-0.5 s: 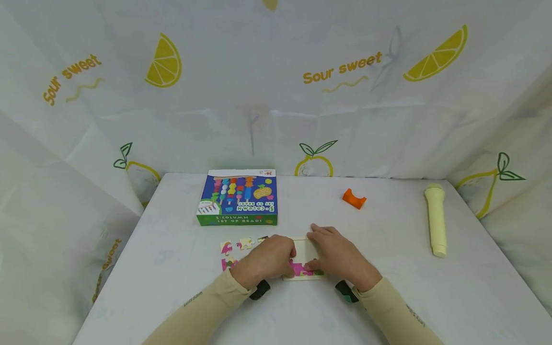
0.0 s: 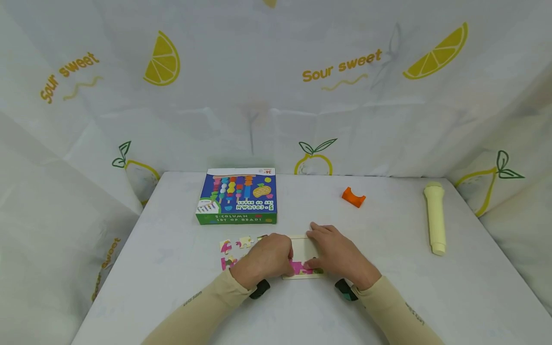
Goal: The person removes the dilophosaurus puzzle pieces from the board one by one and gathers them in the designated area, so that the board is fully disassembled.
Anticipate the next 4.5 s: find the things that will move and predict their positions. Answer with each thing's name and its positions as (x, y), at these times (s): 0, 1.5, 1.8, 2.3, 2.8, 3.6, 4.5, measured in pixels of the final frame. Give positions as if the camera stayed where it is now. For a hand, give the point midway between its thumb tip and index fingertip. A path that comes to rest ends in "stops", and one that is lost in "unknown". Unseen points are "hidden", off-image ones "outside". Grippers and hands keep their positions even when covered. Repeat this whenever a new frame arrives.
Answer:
left hand: (298, 271) (239, 276) (237, 275) (274, 259) (308, 271) (309, 273) (309, 265)

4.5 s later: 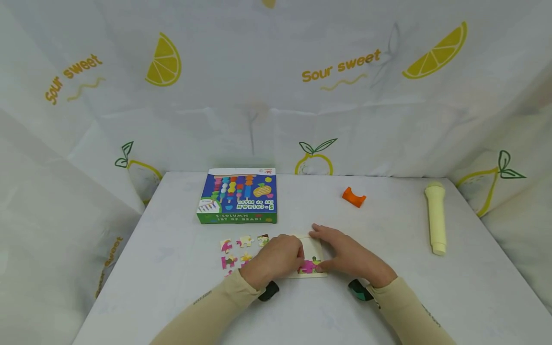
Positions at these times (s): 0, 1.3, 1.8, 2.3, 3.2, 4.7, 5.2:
mostly pink puzzle piece: (307, 265) (253, 278) (251, 280) hidden hidden hidden hidden
green, pink and yellow corner puzzle piece: (317, 265) (317, 265) (317, 265) (317, 265) (317, 264) (316, 264) (299, 260)
left hand: (308, 264) (259, 275) (257, 274) (301, 267) (322, 268) (321, 257) (306, 252)

